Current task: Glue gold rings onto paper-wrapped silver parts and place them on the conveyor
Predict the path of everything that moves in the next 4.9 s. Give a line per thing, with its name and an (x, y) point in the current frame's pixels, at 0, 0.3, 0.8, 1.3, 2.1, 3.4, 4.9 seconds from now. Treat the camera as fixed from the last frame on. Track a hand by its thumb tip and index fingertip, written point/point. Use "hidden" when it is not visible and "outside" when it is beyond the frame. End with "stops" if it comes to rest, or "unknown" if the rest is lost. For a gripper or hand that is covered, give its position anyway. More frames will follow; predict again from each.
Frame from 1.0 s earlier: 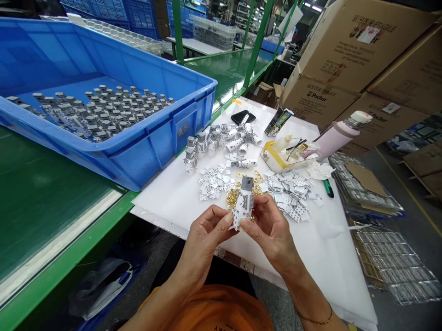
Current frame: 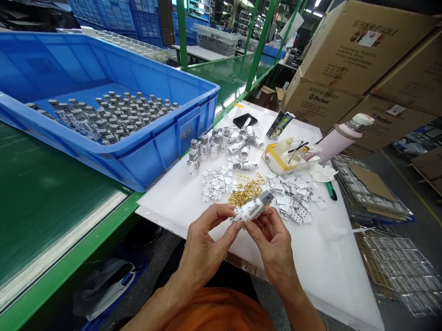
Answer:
white and grey cylindrical part: (253, 209) (255, 207) (253, 215) (252, 217) (252, 219) (255, 259) (257, 238)
left hand: (239, 223)/(237, 218) (239, 223)/(238, 224) (239, 223)/(239, 219) (246, 232)/(240, 214) (239, 233)/(238, 220) (231, 243)/(230, 213) (238, 256)/(241, 242)
right hand: (247, 222)/(255, 216) (246, 223)/(255, 217) (254, 217)/(249, 210) (254, 217)/(250, 212) (249, 225)/(247, 211) (257, 262)/(256, 244) (246, 243)/(250, 220)

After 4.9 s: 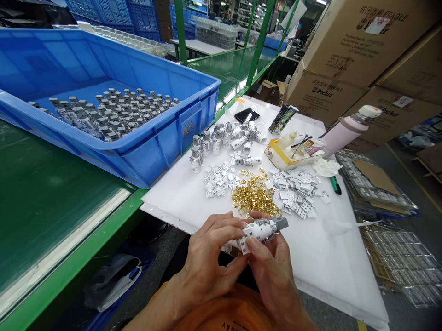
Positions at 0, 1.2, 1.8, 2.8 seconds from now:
left hand: (243, 250)/(247, 236) (243, 234)/(244, 223) (248, 239)/(245, 225) (244, 241)/(245, 222)
right hand: (251, 237)/(255, 214) (250, 231)/(253, 214) (263, 227)/(263, 216) (270, 237)/(270, 222)

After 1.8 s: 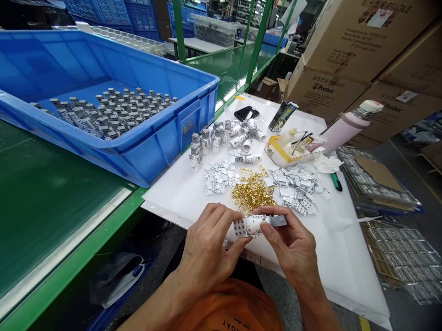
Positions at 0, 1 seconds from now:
right hand: (262, 223)/(262, 212) (268, 232)/(269, 217)

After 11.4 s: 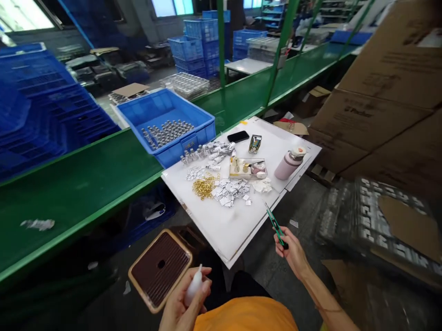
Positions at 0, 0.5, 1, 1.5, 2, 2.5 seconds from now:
green thread snips: (277, 228) (256, 242) (216, 273) (209, 254) (209, 252) (211, 250)
small translucent white glue bottle: (194, 288) (206, 229) (204, 244) (203, 242) stops
left hand: (205, 279)/(207, 272) (209, 233)/(207, 237) (203, 249)/(207, 254) (206, 244)/(207, 249) stops
right hand: (278, 228)/(273, 229) (253, 245)/(251, 246) (210, 272)/(213, 268) (204, 255)/(206, 252) (205, 252)/(207, 250) (207, 250)/(208, 250)

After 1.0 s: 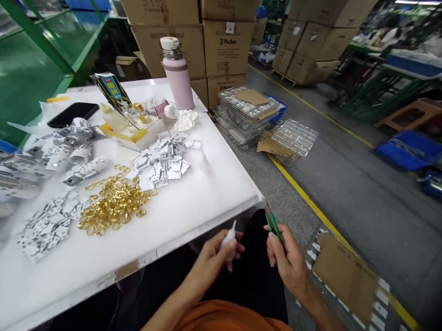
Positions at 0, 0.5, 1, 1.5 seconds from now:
green thread snips: (274, 226) (245, 236) (241, 237) (239, 234)
small translucent white glue bottle: (229, 240) (224, 243) stops
left hand: (238, 241)/(245, 239) (231, 235)/(238, 237) (227, 234)/(234, 241) (226, 232)/(232, 241)
right hand: (272, 237)/(266, 232) (245, 247)/(240, 244) (240, 246)/(236, 241) (238, 243)/(236, 242)

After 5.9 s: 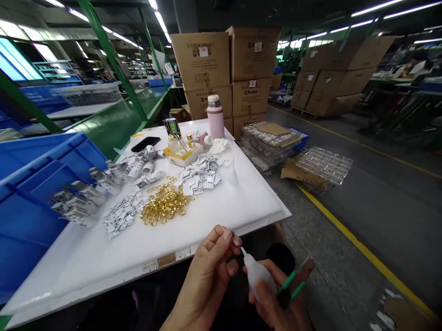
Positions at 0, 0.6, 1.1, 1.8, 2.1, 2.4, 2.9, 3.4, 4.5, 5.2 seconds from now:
green thread snips: hidden (293, 271) (293, 273) (325, 235) (312, 226) (306, 224) (306, 225) (304, 224) (307, 232) (258, 166)
small translucent white glue bottle: hidden (262, 269) (265, 272) (283, 249) (283, 242) (283, 241) (284, 241) (283, 240) (278, 245) (200, 210)
left hand: (231, 232)/(231, 242) (245, 234)/(242, 243) (253, 239)/(254, 245) (290, 232)/(294, 247) (291, 222)/(294, 237) (291, 222)/(293, 237) (291, 221)/(293, 236) (292, 221)/(292, 236) (282, 223)/(291, 237) (193, 194)/(207, 201)

